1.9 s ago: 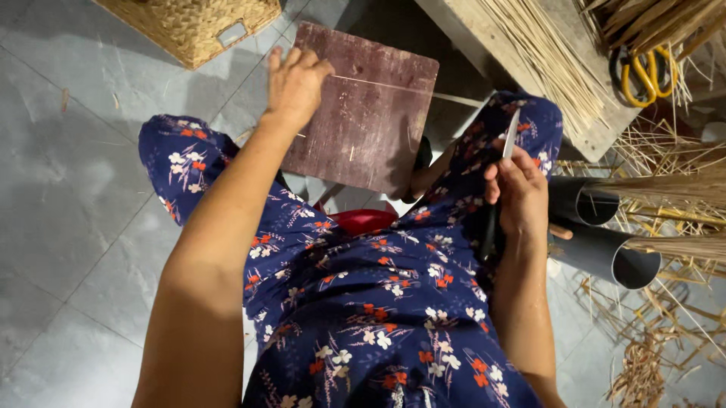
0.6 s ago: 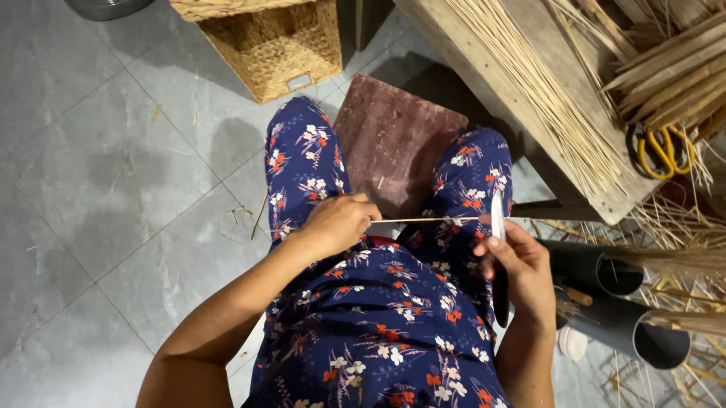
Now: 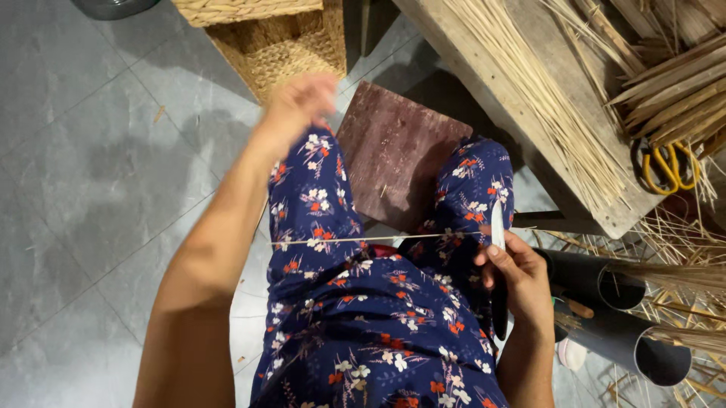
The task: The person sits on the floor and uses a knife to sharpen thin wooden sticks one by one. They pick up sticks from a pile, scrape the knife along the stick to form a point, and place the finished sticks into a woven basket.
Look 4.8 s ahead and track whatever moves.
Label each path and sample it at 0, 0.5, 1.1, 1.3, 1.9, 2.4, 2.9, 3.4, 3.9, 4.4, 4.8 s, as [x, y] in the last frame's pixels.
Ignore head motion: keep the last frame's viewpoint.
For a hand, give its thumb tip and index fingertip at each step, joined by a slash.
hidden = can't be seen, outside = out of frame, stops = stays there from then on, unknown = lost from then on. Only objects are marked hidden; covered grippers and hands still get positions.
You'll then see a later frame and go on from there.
black-handled knife: [499, 267] [499, 268] [449, 259] [447, 256] [491, 234] [539, 222] [512, 227] [475, 234] [449, 232] [451, 226] [459, 225]
thin wooden stick: [408, 237] [409, 251] [411, 248] [421, 262] [442, 233] [438, 211] outside outside outside stops
woven basket with handle slots: [247, 9] outside outside outside [263, 7] [272, 27] stops
bundle of thin pale sticks: [539, 93] [539, 93] [539, 93] [539, 93] [539, 93] [539, 93] [539, 93] [539, 93] [539, 93] [539, 93] [607, 36]
left hand: [332, 97]/[336, 78] [208, 5]/outside [225, 20]/outside [233, 48]/[248, 18] [267, 84]/[297, 58] [415, 215]/[425, 190] outside outside [439, 41]/[443, 29] [507, 69]/[512, 64] [496, 109]/[544, 76]
right hand: [491, 247]/[483, 230] [491, 246]/[484, 236] [436, 262]/[436, 235] [433, 258]/[433, 237] [470, 234]/[472, 221] [513, 214]/[524, 198] [505, 204]/[513, 182] [476, 203]/[464, 189] [447, 208]/[433, 190] [456, 205]/[433, 188] [466, 205]/[440, 188]

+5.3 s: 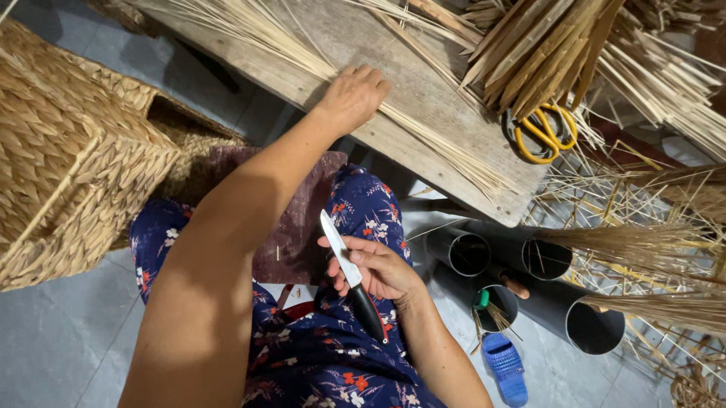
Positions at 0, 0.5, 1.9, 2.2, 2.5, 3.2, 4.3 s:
black-handled knife: [353, 277] [359, 277] [356, 276] [356, 276] [363, 280] [334, 305] [482, 311]
bundle of thin pale sticks: [354, 93] [359, 90] [336, 132] [355, 404] stops
thin wooden stick: hidden hidden hidden hidden [423, 222] [275, 256] [290, 318]
left hand: [374, 98]/[382, 89] [374, 104]/[391, 80] [387, 92]/[402, 80] [433, 118]/[443, 117] [386, 163]/[396, 158] [265, 275]/[272, 260] [209, 349]/[218, 340]
right hand: [353, 254]/[323, 243] [363, 255]/[332, 241] [361, 250]/[331, 234] [360, 249]/[333, 231] [361, 250]/[339, 231] [327, 300]/[323, 253] [494, 282]/[496, 262]

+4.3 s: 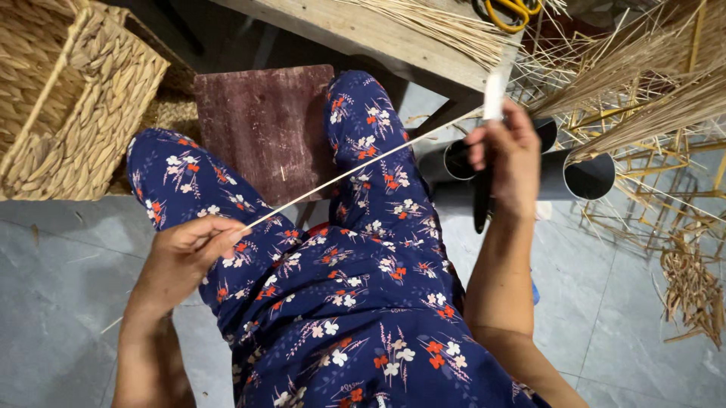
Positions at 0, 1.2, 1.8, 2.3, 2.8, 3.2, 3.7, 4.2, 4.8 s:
black-handled knife: [488, 153] [390, 178] [483, 164] [416, 185] [395, 178] [492, 152] [381, 203] [461, 163] [423, 196]
thin wooden stick: [312, 192] [357, 160] [328, 185] [310, 149] [352, 156] [319, 190] [341, 160] [309, 201] [51, 165]
left hand: [239, 237]/[246, 230] [289, 205]/[294, 200] [239, 231]/[247, 223] [250, 209]/[254, 200] [273, 213]/[277, 204] [233, 235]/[239, 229] [277, 213]/[281, 206] [237, 244]/[242, 234] [34, 166]/[27, 166]
right hand: [494, 119]/[492, 102] [387, 169]/[378, 145] [489, 133]/[489, 113] [412, 172]/[403, 131] [391, 166]/[379, 139] [494, 132]/[497, 105] [378, 194]/[363, 157] [461, 132]/[452, 117] [418, 174]/[403, 169]

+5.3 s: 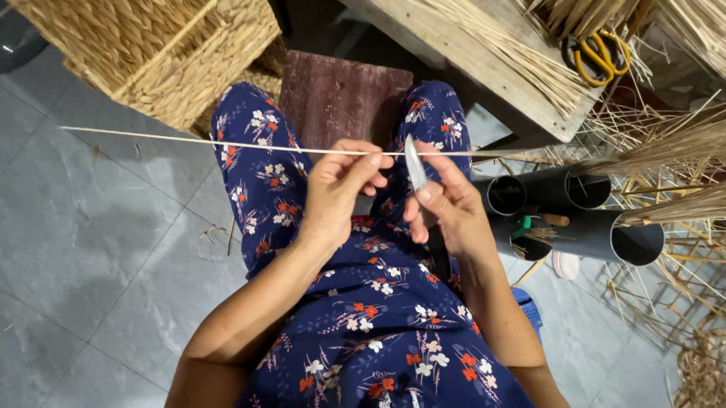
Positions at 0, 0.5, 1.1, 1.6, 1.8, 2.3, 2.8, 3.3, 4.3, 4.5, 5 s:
black-handled knife: [425, 199] [450, 199] [428, 208] [421, 212] [429, 207] [467, 197] [511, 201] [537, 207] [426, 218] [440, 211] [481, 203]
thin wooden stick: [318, 151] [410, 155] [392, 185] [398, 186] [398, 188] [379, 201] [365, 210] [336, 220] [400, 193] [400, 193] [376, 206]
left hand: [374, 157]/[377, 152] [342, 168]/[346, 149] [378, 196]/[383, 188] [375, 198]/[378, 191] [369, 203]/[375, 197] [351, 214]/[357, 205] [325, 225]/[330, 218] [305, 230]/[311, 221] [378, 206]/[381, 198] [375, 207]/[379, 200] [352, 215]/[355, 208]
right hand: [421, 190]/[418, 151] [449, 184]/[444, 154] [426, 198]/[422, 161] [418, 202]/[407, 176] [428, 197]/[418, 171] [466, 186]/[461, 158] [515, 183]/[517, 152] [548, 177]/[556, 153] [421, 209]/[408, 180] [438, 202]/[428, 173] [482, 189]/[474, 161]

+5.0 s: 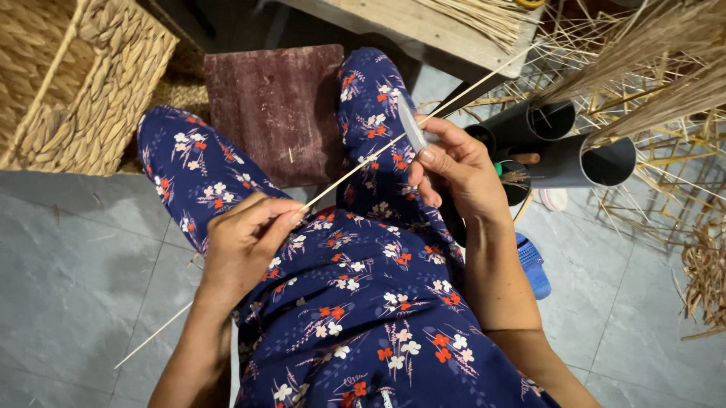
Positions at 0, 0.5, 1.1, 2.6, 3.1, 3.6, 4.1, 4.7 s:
black-handled knife: [429, 164] [487, 154] [428, 175] [414, 173] [494, 147] [404, 182] [413, 171] [459, 155]
thin wooden stick: [320, 197] [296, 218] [310, 173] [325, 199] [292, 221] [315, 198] [316, 203] [303, 218]
left hand: [297, 214]/[299, 205] [273, 232]/[275, 223] [290, 201]/[299, 190] [290, 225]/[297, 214] [259, 240]/[265, 228] [275, 229]/[282, 218] [276, 234]/[282, 224] [257, 246]/[265, 234]
right hand: [425, 149]/[412, 121] [493, 122]/[493, 94] [419, 159]/[423, 101] [410, 160]/[398, 134] [497, 116]/[496, 93] [401, 176]/[385, 133] [411, 157]/[397, 132] [458, 139]/[448, 111]

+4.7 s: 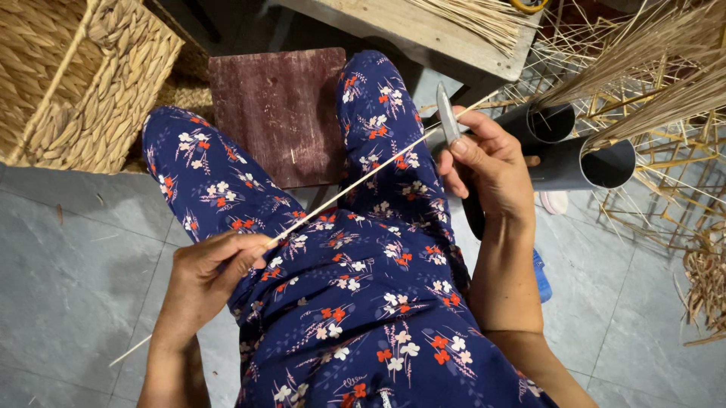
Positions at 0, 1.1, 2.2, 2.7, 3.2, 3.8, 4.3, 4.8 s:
black-handled knife: [459, 159] [391, 184] [509, 142] [382, 175] [390, 174] [499, 140] [408, 165] [395, 168]
thin wooden stick: [304, 220] [336, 178] [276, 188] [373, 145] [376, 146] [321, 168] [383, 141] [386, 138]
left hand: [258, 247]/[267, 235] [293, 214]/[299, 205] [250, 224]/[255, 214] [309, 201]/[315, 190] [303, 205]/[308, 199] [283, 207]/[287, 201] [307, 195]/[312, 188] [307, 201]/[312, 195]
right hand: [459, 143]/[449, 115] [386, 177]/[370, 144] [510, 108]/[521, 70] [377, 167]/[363, 141] [387, 167]/[375, 142] [498, 111]/[497, 75] [401, 155]/[392, 127] [390, 164]/[380, 140]

